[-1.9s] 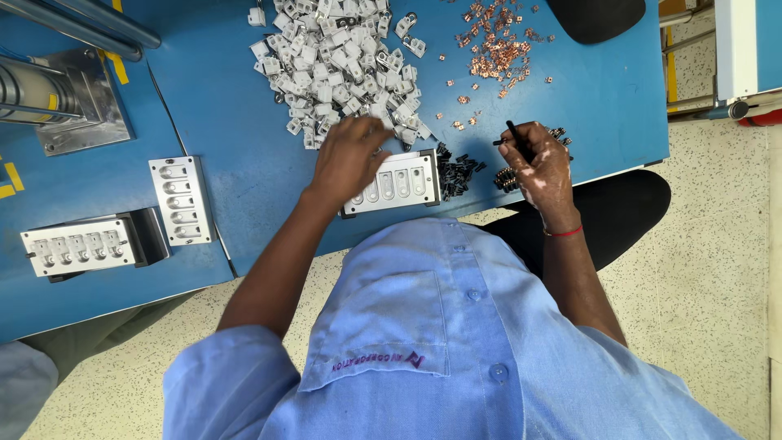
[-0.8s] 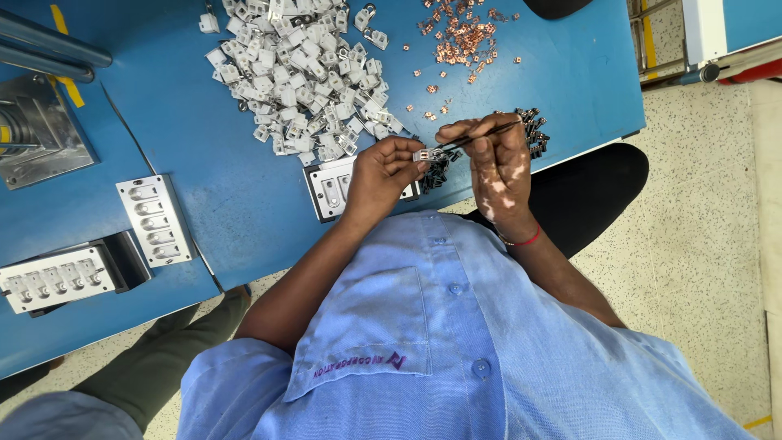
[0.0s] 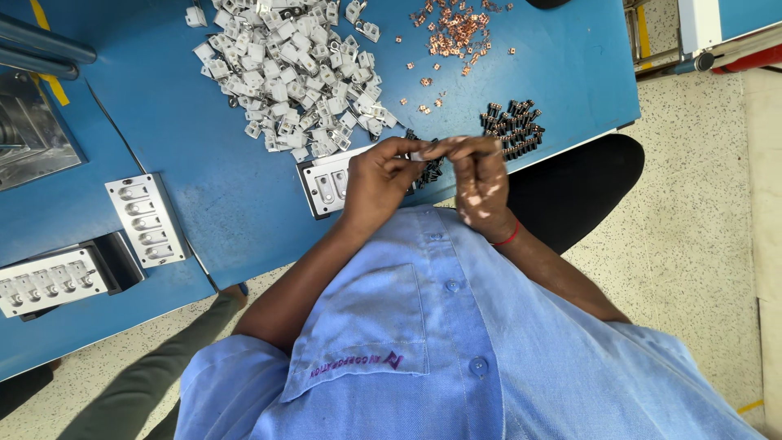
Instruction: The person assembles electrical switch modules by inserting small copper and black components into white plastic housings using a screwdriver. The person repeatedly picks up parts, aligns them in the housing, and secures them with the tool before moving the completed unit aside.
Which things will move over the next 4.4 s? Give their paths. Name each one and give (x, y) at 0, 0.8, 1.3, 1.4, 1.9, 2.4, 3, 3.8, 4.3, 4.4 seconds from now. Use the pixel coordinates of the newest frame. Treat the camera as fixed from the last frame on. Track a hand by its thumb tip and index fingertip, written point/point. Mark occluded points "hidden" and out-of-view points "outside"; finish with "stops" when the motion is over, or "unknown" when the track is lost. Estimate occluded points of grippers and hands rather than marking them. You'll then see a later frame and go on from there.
black tweezers: (468, 144) (507, 101) (505, 92) (502, 92) (501, 90) (430, 155) (460, 132) (519, 86) (492, 92) (493, 92)
white plastic switch housing: (415, 156) (388, 172) stops
white plastic switch housing: hidden hidden (379, 133) (379, 131) (375, 137) (402, 161) (413, 160) (368, 173) (367, 180) (367, 180)
left hand: (418, 167)/(420, 151) (396, 179)/(391, 160) (382, 141)/(377, 123) (385, 143)/(379, 121) (381, 149)/(377, 129) (407, 170)/(407, 152) (411, 170)/(411, 152) (373, 184)/(369, 162) (378, 173)/(377, 150) (378, 166)/(378, 143)
right hand: (456, 155)/(452, 153) (504, 114)/(509, 105) (498, 110)/(505, 96) (497, 110)/(505, 92) (493, 100)/(493, 97) (414, 166)/(419, 165) (454, 139)/(452, 134) (510, 85)/(508, 89) (489, 114)/(499, 100) (490, 115)/(499, 100)

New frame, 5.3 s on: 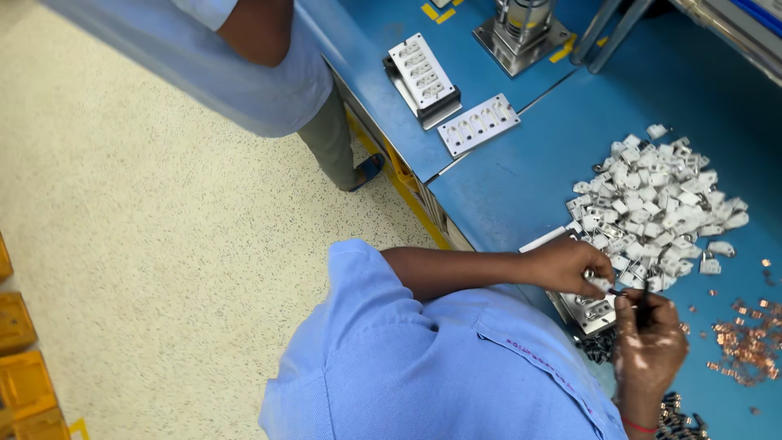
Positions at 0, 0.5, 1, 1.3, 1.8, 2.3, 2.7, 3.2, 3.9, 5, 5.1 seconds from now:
black tweezers: (644, 306) (618, 293) (675, 294) (747, 323) (747, 336) (719, 328) outside (751, 370) (741, 380) outside outside
white plastic switch housing: (600, 284) (586, 279) (597, 273) (628, 272) (664, 296) (661, 291) (635, 265) (632, 282) stops
left hand: (597, 298)/(607, 280) (588, 294)/(599, 279) (599, 293)/(609, 279) (618, 289)/(627, 277) (646, 309)/(658, 302) (644, 307)/(663, 300) (614, 272)/(622, 254) (611, 285)/(626, 269) (668, 293)/(686, 300) (672, 321)/(690, 314) (676, 322)/(694, 317)
right hand: (620, 299)/(631, 296) (593, 290)/(605, 285) (666, 294)/(661, 297) (733, 321)/(734, 319) (740, 335)/(741, 331) (706, 323)/(706, 318) outside (728, 369)/(748, 377) (723, 367)/(730, 371) outside (779, 356)/outside

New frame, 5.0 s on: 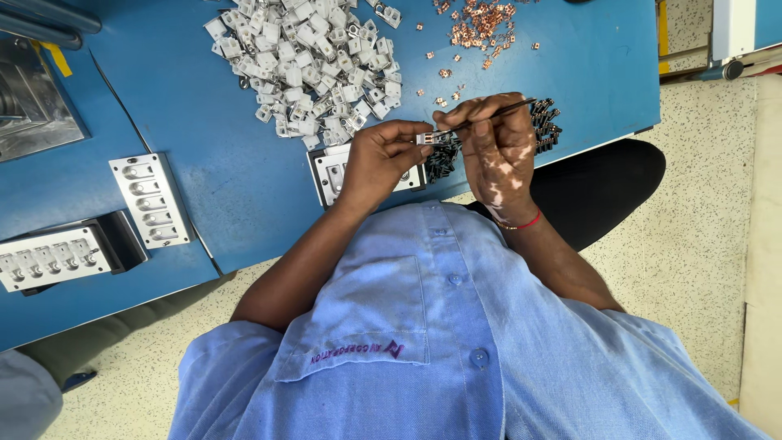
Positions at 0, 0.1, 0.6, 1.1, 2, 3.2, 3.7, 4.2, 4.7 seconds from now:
black tweezers: (486, 119) (484, 119) (472, 128) (526, 101) (505, 96) (510, 111) (441, 136) (474, 115) (454, 137)
white plastic switch housing: (428, 138) (430, 136) (423, 135) (340, 157) hidden (355, 171) stops
left hand: (428, 150)/(430, 129) (430, 150)/(434, 128) (428, 148)/(432, 127) (353, 163)/(337, 146) (355, 183)/(358, 155) (400, 90)/(410, 77) (415, 145)/(411, 127) (420, 144)/(420, 126) (412, 157)/(416, 133)
right hand: (480, 123)/(479, 115) (476, 126)/(476, 117) (467, 133)/(465, 129) (518, 104)/(520, 98) (496, 118)/(513, 112) (493, 110)/(501, 109) (423, 141)/(428, 120) (469, 123)/(467, 114) (442, 146)/(437, 146)

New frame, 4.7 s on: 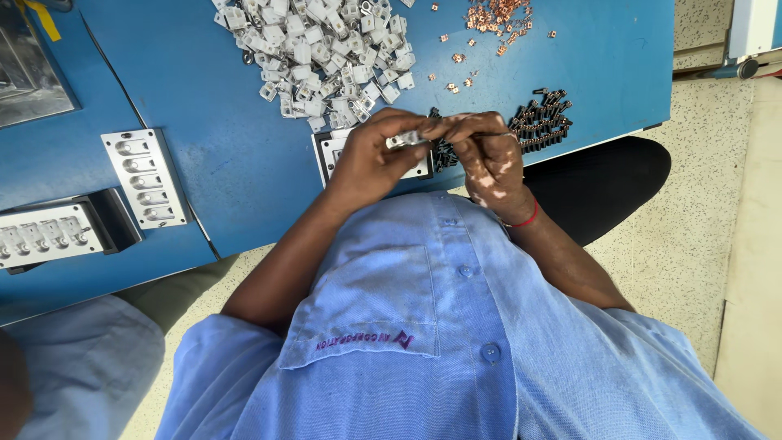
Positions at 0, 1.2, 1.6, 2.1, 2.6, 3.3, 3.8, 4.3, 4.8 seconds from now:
black tweezers: (470, 132) (502, 112) (494, 125) (496, 134) (475, 134) (485, 129) (487, 133) (551, 110) (493, 69)
five-slot metal jig plate: (375, 155) (375, 155) (362, 164) (227, 204) (153, 252) (133, 216) (133, 177) stops
five-slot metal jig plate: (145, 178) (145, 178) (145, 178) (145, 178) (145, 178) (145, 178) (145, 178) (115, 85) (351, 125)
white plastic switch housing: (411, 153) (411, 153) (399, 158) (269, 190) (197, 233) (181, 200) (178, 174) stops
white plastic switch housing: (394, 156) (394, 156) (378, 161) (247, 196) (178, 239) (161, 207) (159, 174) stops
white plastic switch housing: (377, 159) (377, 159) (358, 166) (250, 211) (156, 250) (134, 217) (135, 201) (136, 186) (137, 172)
white plastic switch housing: (404, 139) (342, 154) hidden hidden hidden hidden hidden (94, 181) (94, 181)
left hand: (423, 149)/(428, 124) (353, 166)/(336, 145) (358, 180)/(361, 128) (215, 220)/(219, 168) (152, 268)/(146, 225) (113, 239)/(111, 192) (146, 193)/(84, 131) (134, 102)/(108, 77) (325, 118)/(339, 108)
right hand: (457, 141)/(452, 140) (494, 111)/(488, 111) (483, 126)/(481, 124) (485, 131)/(487, 129) (465, 133)/(469, 129) (475, 126)/(477, 128) (476, 131)/(479, 128) (539, 111)/(535, 113) (481, 73)/(481, 73)

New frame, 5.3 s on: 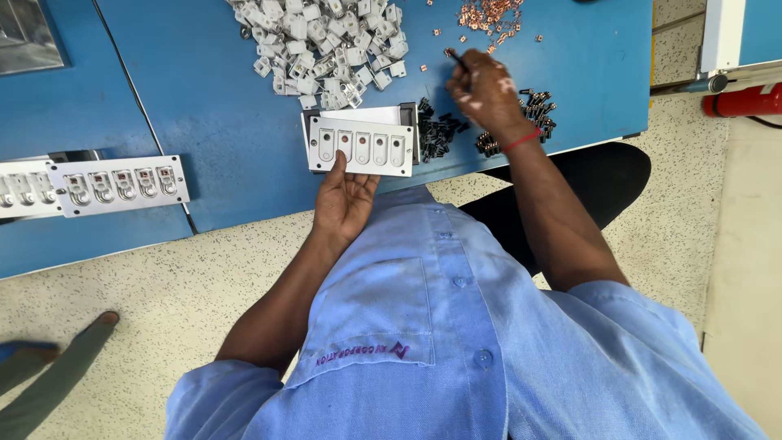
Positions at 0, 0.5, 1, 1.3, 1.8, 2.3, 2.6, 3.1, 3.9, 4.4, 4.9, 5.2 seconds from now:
black tweezers: (459, 64) (514, 77) (457, 49) (498, 40) (511, 42) (468, 82) (476, 81) (496, 130) (437, 155) (460, 130) (478, 129) (488, 129)
five-slot metal jig plate: (360, 147) (358, 140) (358, 131) (358, 130) (364, 138) stops
left hand: (339, 153)/(352, 142) (336, 150)/(352, 138) (341, 144)/(361, 143) (347, 147)/(364, 150) (445, 153)/(446, 148) (424, 100)/(424, 99) (436, 100)/(438, 97) (460, 104)/(462, 95) (426, 152)/(419, 126) (433, 129)/(431, 113) (400, 67)/(412, 56) (405, 55)/(412, 46)
right hand: (457, 82)/(460, 79) (503, 85)/(504, 83) (460, 66)/(466, 61) (489, 49)/(494, 52) (490, 61)/(500, 49) (463, 98)/(475, 92) (467, 95)/(476, 94) (493, 114)/(489, 112) (424, 160)/(430, 145) (444, 132)/(445, 122) (459, 129)/(459, 125) (466, 130)/(467, 124)

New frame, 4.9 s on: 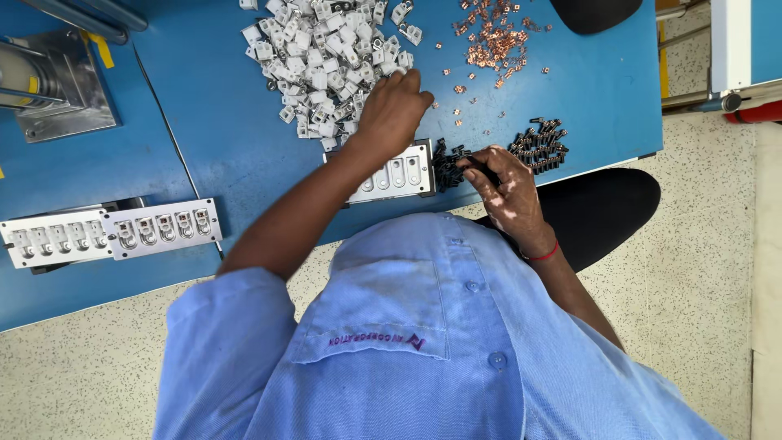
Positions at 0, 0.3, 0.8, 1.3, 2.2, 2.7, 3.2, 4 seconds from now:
black tweezers: (484, 170) (493, 170) (472, 180) (449, 184) (447, 196) (465, 166) (487, 162) (498, 123)
white plastic switch housing: hidden hidden (421, 154) (428, 191) (425, 192) (434, 193) (434, 186) (435, 136)
left hand: (412, 118)/(423, 108) (416, 107)/(422, 100) (421, 163)/(418, 139) (430, 207)/(428, 186) (426, 207)/(429, 185) (428, 205)/(431, 184) (430, 199)/(433, 177) (434, 146)/(437, 128)
right hand: (466, 171)/(467, 167) (473, 171)/(474, 165) (453, 181)/(457, 177) (430, 187)/(436, 181) (428, 200)/(433, 182) (457, 175)/(456, 161) (484, 164)/(483, 167) (492, 125)/(488, 121)

